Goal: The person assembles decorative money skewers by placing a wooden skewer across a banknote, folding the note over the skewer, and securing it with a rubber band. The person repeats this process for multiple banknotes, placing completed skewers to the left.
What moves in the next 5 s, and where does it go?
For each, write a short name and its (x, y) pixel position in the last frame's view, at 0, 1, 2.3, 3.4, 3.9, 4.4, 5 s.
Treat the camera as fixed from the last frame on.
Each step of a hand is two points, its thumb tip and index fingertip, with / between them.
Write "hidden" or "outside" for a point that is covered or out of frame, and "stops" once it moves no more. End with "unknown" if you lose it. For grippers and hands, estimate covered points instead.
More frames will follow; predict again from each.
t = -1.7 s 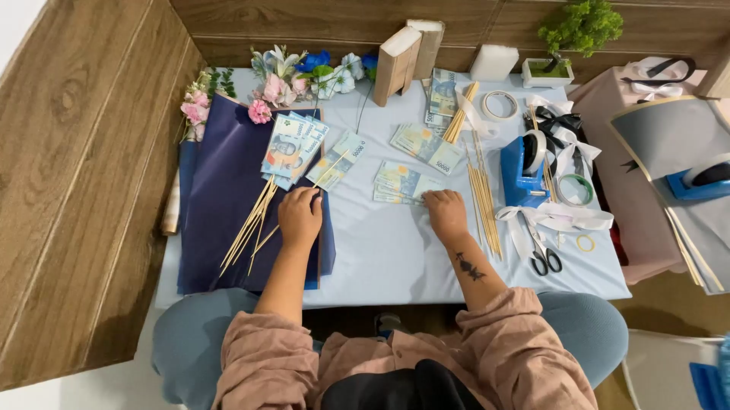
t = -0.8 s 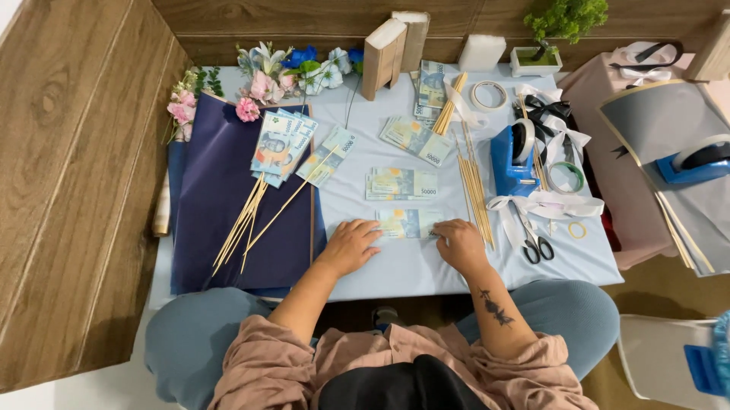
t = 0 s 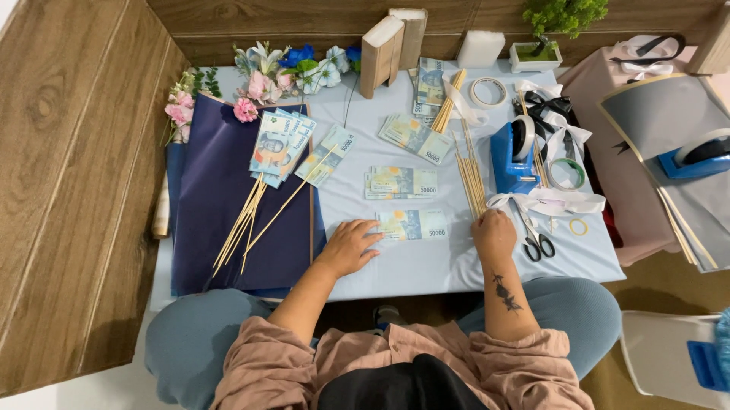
wooden skewer: (472, 182) (382, 224) (370, 226) (367, 225) stops
left hand: (378, 251)/(382, 237) (387, 231)/(391, 219) (363, 230)/(371, 230) (367, 228)/(371, 229) (374, 233)/(374, 231) (390, 250)/(388, 226) (389, 249)/(389, 225)
right hand: (482, 222)/(485, 223) (419, 245)/(420, 240) (430, 229)/(429, 225) (434, 231)/(430, 224) (435, 232)/(429, 228) (477, 197)/(475, 191) (529, 170)/(533, 174)

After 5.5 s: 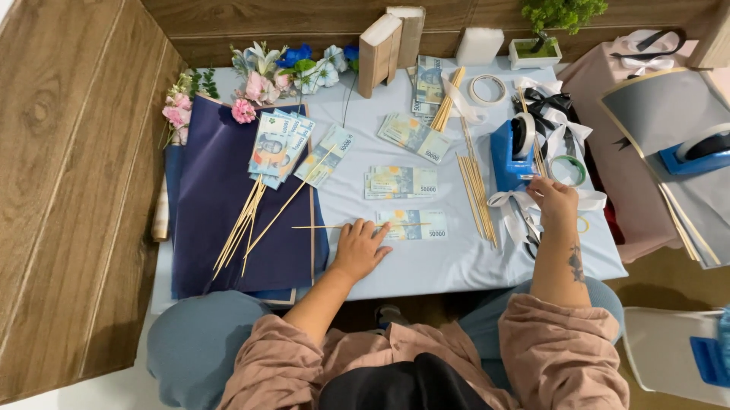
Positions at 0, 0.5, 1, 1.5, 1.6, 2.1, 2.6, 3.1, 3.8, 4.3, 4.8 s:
right hand: (533, 176)/(535, 183) (529, 181)/(533, 187) (534, 181)/(541, 185) (437, 225)/(438, 222) (434, 226)/(435, 222) (429, 226)/(437, 211) (429, 227)/(437, 220) (426, 227)/(428, 223) (427, 227)/(427, 221) (528, 173)/(534, 172) (527, 172)/(533, 177)

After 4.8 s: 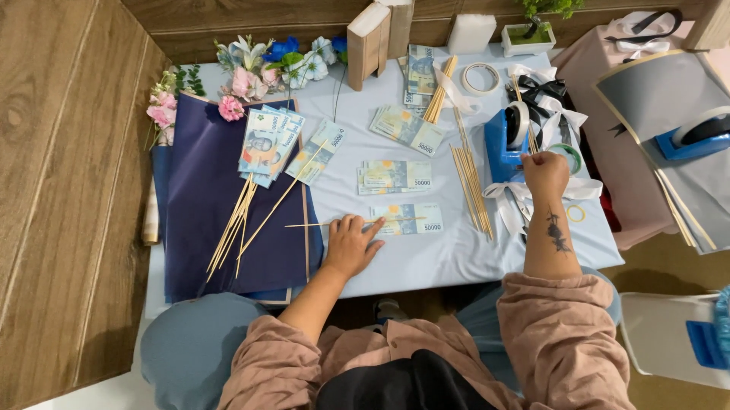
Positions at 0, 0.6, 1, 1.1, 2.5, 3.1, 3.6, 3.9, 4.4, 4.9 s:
blue banknote: (405, 220) (405, 220) (405, 220) (405, 220) (405, 220) (405, 220) (405, 220) (383, 230) (401, 227) (407, 229)
left hand: (381, 244)/(383, 221) (380, 243)/(382, 221) (381, 243)/(384, 221) (381, 243)/(383, 221) (370, 237)/(365, 222) (365, 238)/(372, 222) (368, 237)/(373, 220) (363, 230)/(370, 220) (364, 221)/(364, 222) (378, 246)/(384, 232)
right hand: (522, 161)/(528, 167) (526, 169)/(530, 177) (525, 172)/(528, 176) (526, 172)/(531, 177) (382, 222)/(393, 212) (372, 221)/(385, 217) (377, 223)/(379, 218) (399, 227)/(402, 214) (436, 226)/(438, 212) (429, 223)/(424, 219)

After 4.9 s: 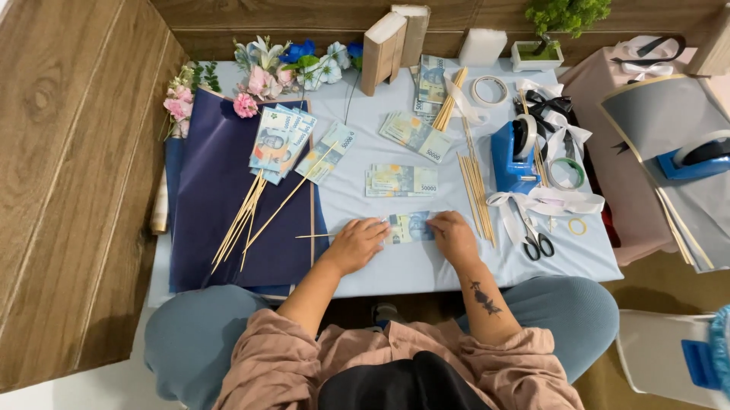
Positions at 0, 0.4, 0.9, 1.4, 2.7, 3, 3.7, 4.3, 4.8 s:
blue banknote: (415, 227) (417, 227) (417, 229) (340, 142) (331, 155) stops
wooden skewer: (367, 231) (368, 231) (369, 232) (304, 183) (296, 190) stops
blue banknote: (404, 179) (404, 179) (404, 179) (404, 179) (406, 189) (412, 220) stops
wooden skewer: hidden hidden hidden hidden hidden hidden (478, 186) (462, 182) (372, 188)
left hand: (382, 246)/(388, 233) (381, 252)/(390, 237) (361, 240)/(360, 228) (306, 186)/(305, 185) (333, 204)/(337, 192) (377, 237)/(384, 227) (379, 245)/(385, 233) (377, 234)/(386, 218) (385, 215)/(384, 207)
right hand: (432, 227)/(428, 223) (466, 212)/(464, 208) (476, 211)/(474, 207) (473, 211)/(470, 207) (432, 203)/(427, 199) (440, 232)/(434, 226) (487, 216)/(488, 211) (464, 216)/(464, 211) (402, 254)/(399, 244)

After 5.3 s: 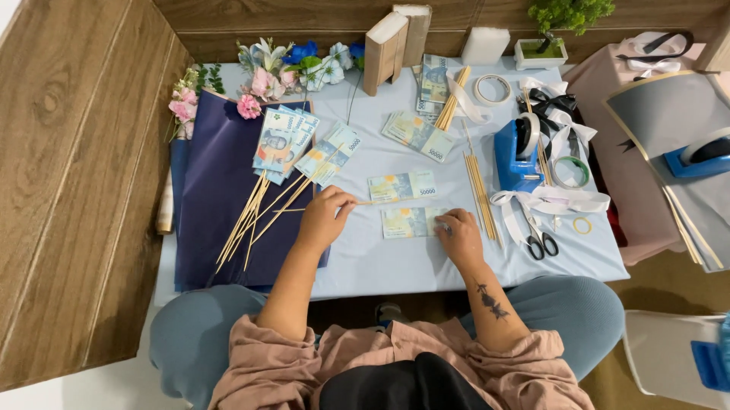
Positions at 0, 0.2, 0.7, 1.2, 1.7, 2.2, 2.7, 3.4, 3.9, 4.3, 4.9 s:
wooden skewer: (348, 205) (351, 223) (355, 226) stops
left hand: (354, 206)/(355, 203) (356, 224)/(357, 222) (362, 228)/(371, 223) (370, 227)/(374, 229) (370, 228)/(375, 228) (371, 231)/(377, 226) (384, 238)/(386, 223) stops
right hand: (438, 229)/(439, 219) (437, 230)/(438, 219) (436, 228)/(429, 220) (441, 227)/(436, 216) (440, 227)/(433, 221) (441, 226)/(434, 221) (531, 176)/(533, 167) (539, 166)/(541, 175) (534, 178)/(534, 186) (531, 181)/(534, 188) (498, 189)/(500, 190)

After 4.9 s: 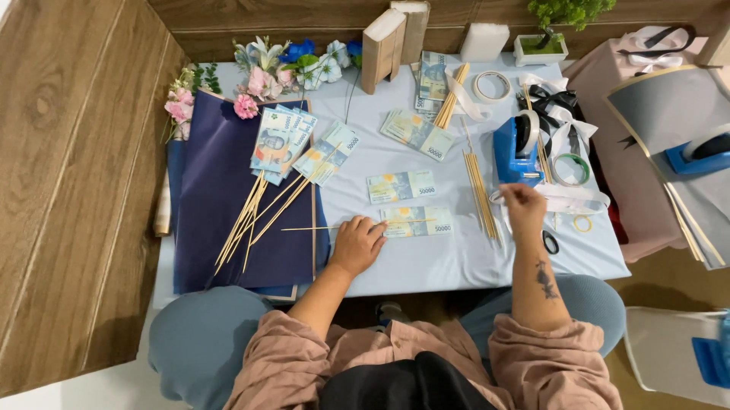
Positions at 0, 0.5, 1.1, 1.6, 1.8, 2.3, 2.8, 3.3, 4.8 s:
right hand: (499, 189)/(501, 190) (435, 217)/(446, 209) (432, 221)/(439, 219) (432, 219)/(434, 214) (448, 212)/(445, 204) (438, 219)/(437, 215) (432, 221)/(433, 214) (461, 202)/(465, 196) (535, 180)/(539, 184)

